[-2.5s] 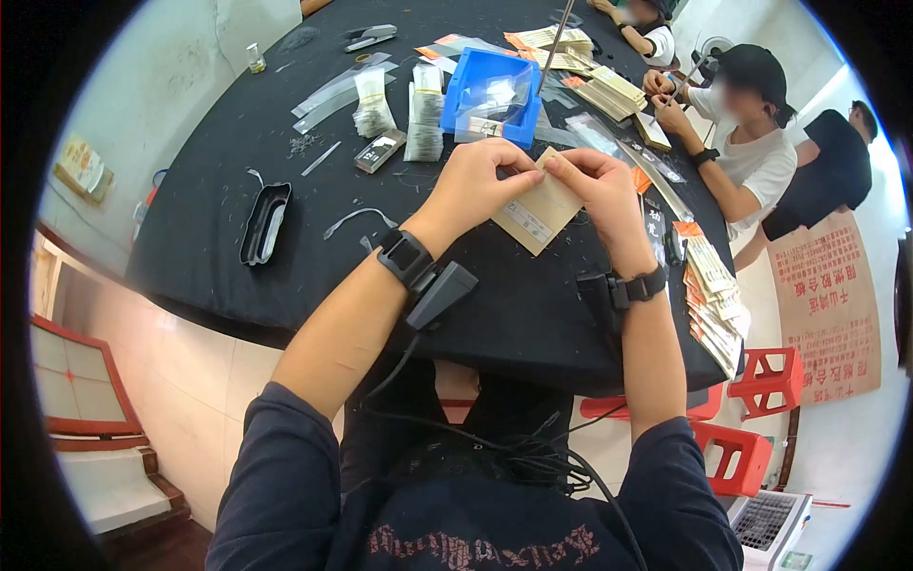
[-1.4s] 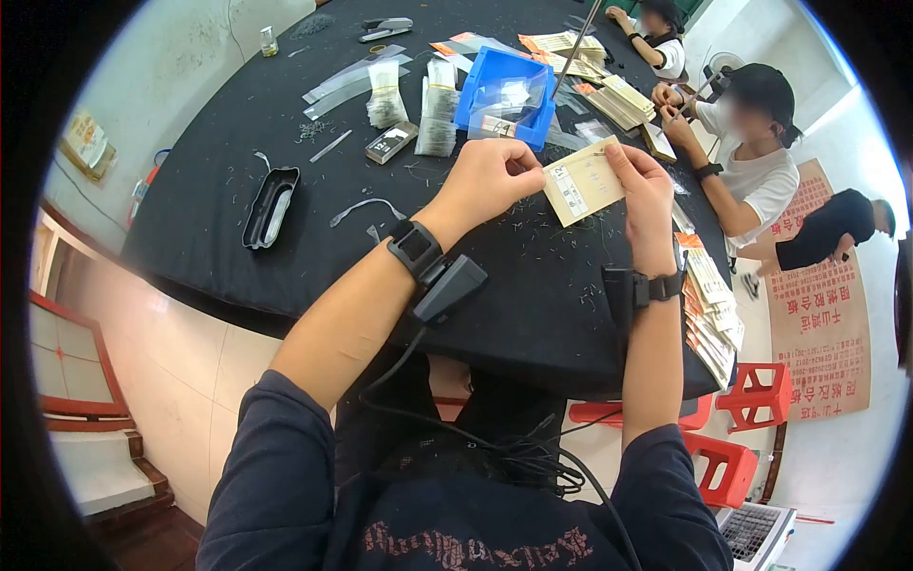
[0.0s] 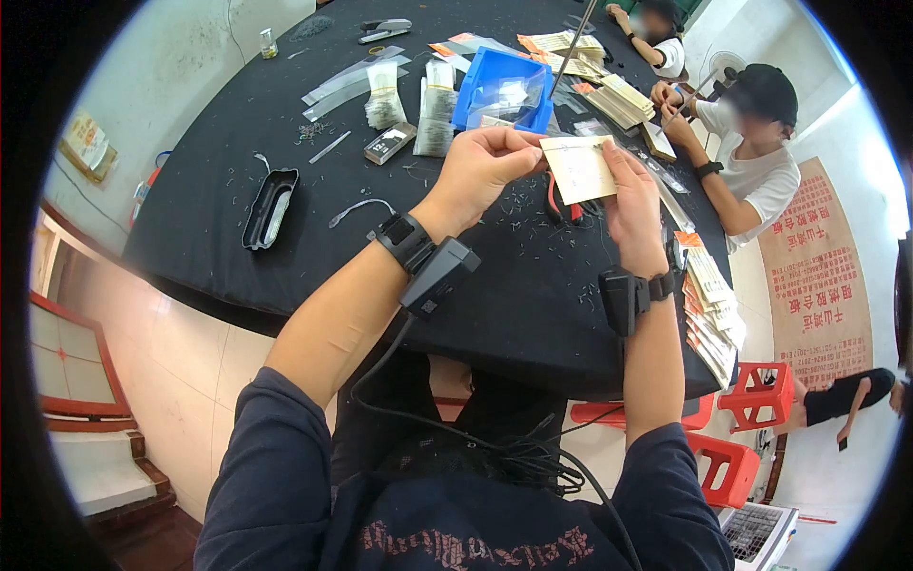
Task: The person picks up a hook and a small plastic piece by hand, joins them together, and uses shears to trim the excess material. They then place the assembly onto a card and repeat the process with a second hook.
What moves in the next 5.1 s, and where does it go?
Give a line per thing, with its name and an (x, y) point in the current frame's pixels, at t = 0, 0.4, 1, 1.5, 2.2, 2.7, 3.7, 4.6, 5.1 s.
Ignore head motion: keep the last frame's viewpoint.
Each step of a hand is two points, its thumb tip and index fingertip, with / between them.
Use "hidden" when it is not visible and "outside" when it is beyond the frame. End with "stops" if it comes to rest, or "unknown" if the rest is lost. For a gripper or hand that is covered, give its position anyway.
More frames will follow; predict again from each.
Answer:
tan hook card with white label: (579, 168) (573, 169) (565, 166) (565, 160) (562, 165) (561, 181) (524, 228) stops
left hand: (535, 152)/(537, 156) (536, 148)/(536, 155) (537, 150)/(534, 157) (531, 139)/(542, 140) (541, 151)/(549, 147) (542, 164)/(543, 159) (506, 151)/(519, 147) (513, 158)/(524, 161) (515, 159)/(525, 162)
right hand: (609, 145)/(597, 144) (594, 147)/(575, 149) (579, 152)/(563, 158) (579, 152)/(563, 161) (578, 150)/(558, 159) (574, 152)/(549, 157) (645, 159)/(639, 163) (678, 196)/(685, 190) (701, 179)/(704, 181)

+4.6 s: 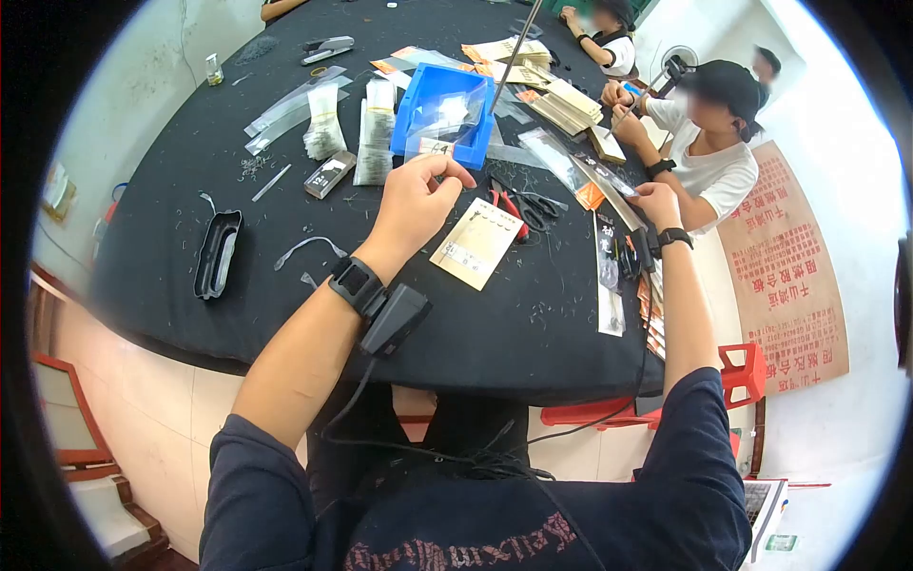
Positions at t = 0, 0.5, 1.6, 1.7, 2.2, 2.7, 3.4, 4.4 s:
small metal fishing hook: hidden hidden (481, 247) (477, 241) (460, 215) (455, 216) (447, 206) (441, 203)
left hand: (453, 183)/(464, 185) (454, 185)/(466, 186) (491, 173)/(548, 231) (478, 163)/(541, 216) (421, 148)/(500, 153) (427, 148)/(503, 148) (401, 141)/(475, 136) (402, 147)/(467, 131)
right hand: (629, 199)/(636, 192) (652, 180)/(656, 181) (499, 187)/(500, 190) (493, 175)/(496, 169) (479, 198)/(483, 183) (469, 199)/(472, 185) (462, 209)/(467, 196) (453, 215)/(462, 203)

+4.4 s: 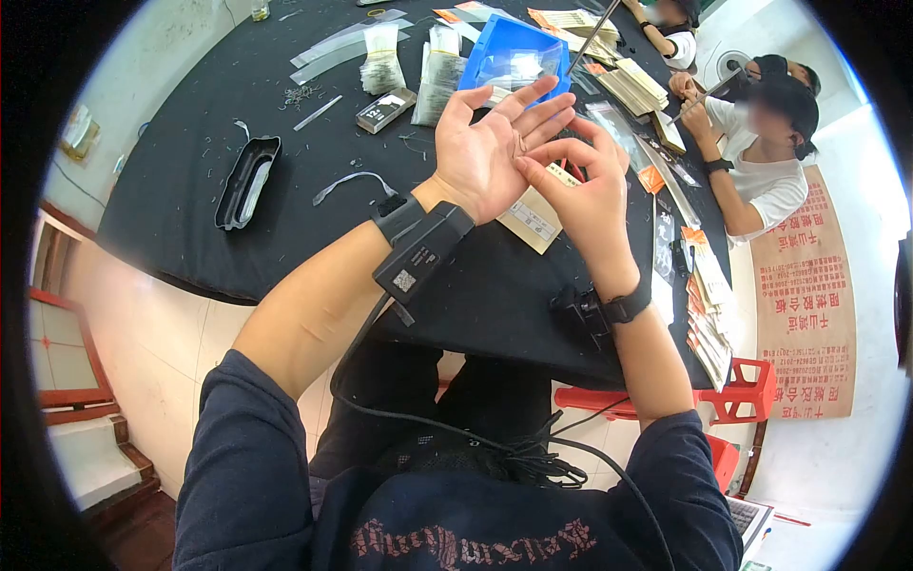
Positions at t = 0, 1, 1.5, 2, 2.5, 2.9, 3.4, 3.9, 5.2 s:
small metal fishing hook: (516, 153) (522, 154) (543, 144) (555, 146) (558, 138) (560, 136) (561, 135) (563, 136) (588, 130)
left hand: (486, 83)/(554, 83) (519, 101)/(567, 98) (546, 108)/(561, 120) (552, 140)/(545, 141) (549, 133)/(548, 136) (549, 130)/(546, 134) (552, 128)/(547, 132) (555, 131)/(550, 137) (514, 92)/(526, 93)
right hand: (527, 168)/(538, 157) (533, 166)/(538, 156) (556, 154)/(560, 144) (568, 154)/(575, 146) (570, 149)/(577, 140) (571, 148)/(580, 139) (575, 147)/(584, 142) (577, 150)/(586, 148) (593, 137)/(597, 133)

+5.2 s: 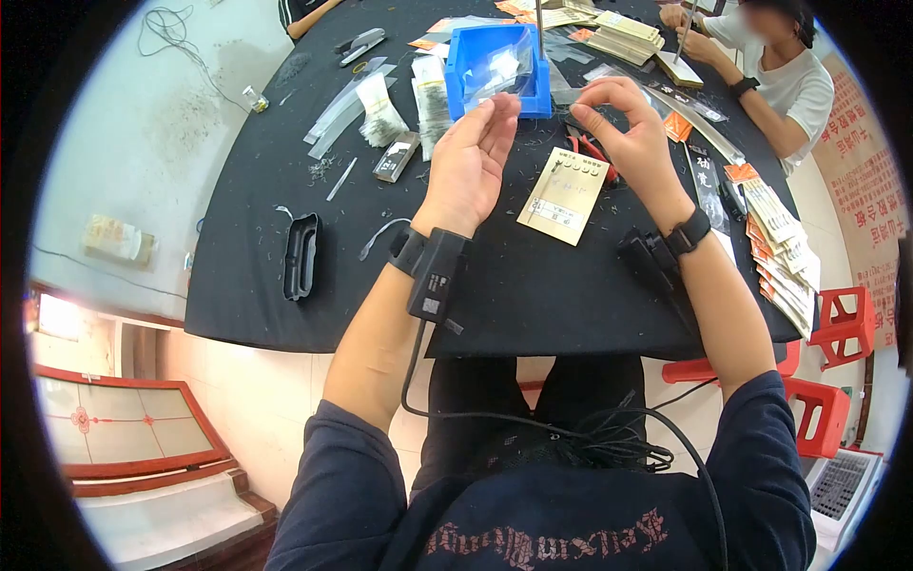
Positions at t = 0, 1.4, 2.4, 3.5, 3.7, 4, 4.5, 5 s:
small metal fishing hook: (571, 108) (565, 138) (559, 127) (566, 134) (566, 133) (568, 137) stops
left hand: (485, 103)/(499, 98) (557, 154)/(560, 132) (553, 131)/(555, 135) (563, 138)/(564, 142) (560, 135)/(563, 141) (563, 138)/(566, 144) (566, 144)/(578, 152) (568, 145)/(578, 154)
right hand: (576, 113)/(581, 107) (575, 132)/(578, 149) (575, 115)/(562, 110) (576, 130)/(570, 124) (576, 127)/(567, 121) (575, 128)/(568, 127) (575, 132)/(575, 135) (577, 134)/(577, 138)

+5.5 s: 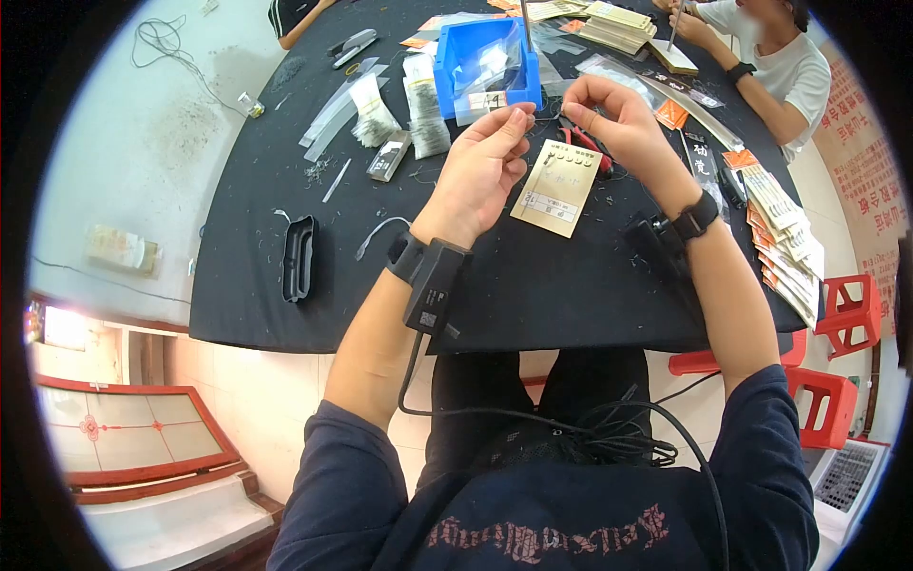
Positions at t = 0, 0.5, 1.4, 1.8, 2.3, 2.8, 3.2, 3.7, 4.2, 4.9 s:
small metal fishing hook: (549, 117) (550, 119) hidden hidden (574, 96) (551, 122) (544, 113) stops
left hand: (517, 111)/(530, 107) (518, 120)/(532, 112) (538, 130)/(573, 131) (512, 123)/(549, 139) (515, 115)/(528, 99) (546, 130)/(546, 133) (531, 118)/(540, 122) stops
right hand: (564, 110)/(566, 111) (556, 119)/(559, 116) (623, 65)/(623, 69) (627, 63)/(624, 67) (582, 94)/(586, 91) (557, 115)/(562, 113) (554, 117)/(547, 113) (555, 114)/(550, 113) (561, 107)/(551, 105) (564, 113)/(556, 114)

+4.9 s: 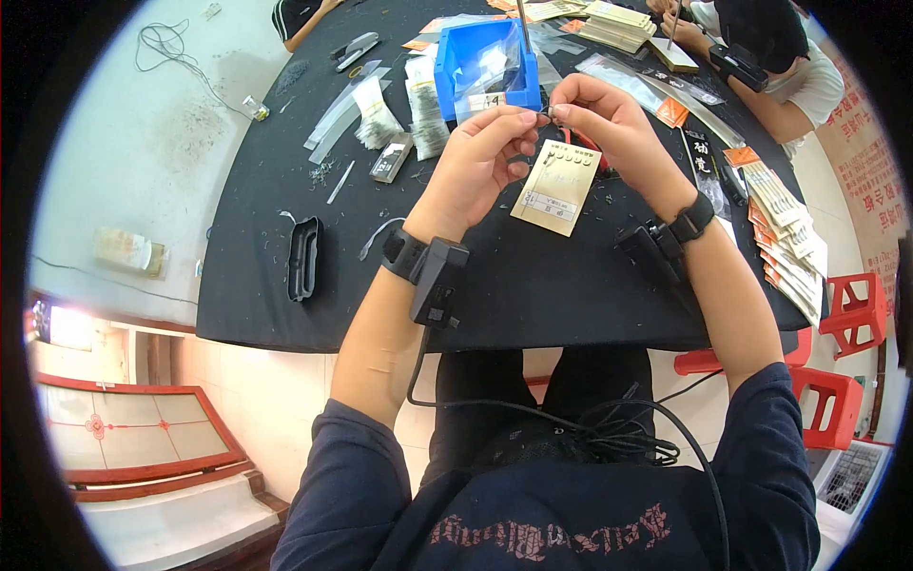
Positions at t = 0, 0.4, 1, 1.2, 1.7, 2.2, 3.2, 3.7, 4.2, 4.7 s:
left hand: (525, 115)/(540, 117) (516, 110)/(528, 114) (519, 113)/(530, 116) (520, 111)/(532, 112) (518, 113)/(527, 115) (519, 114)/(533, 116) (521, 113)/(525, 119) (518, 112)/(520, 117) (533, 120)/(534, 127) (532, 120)/(537, 127)

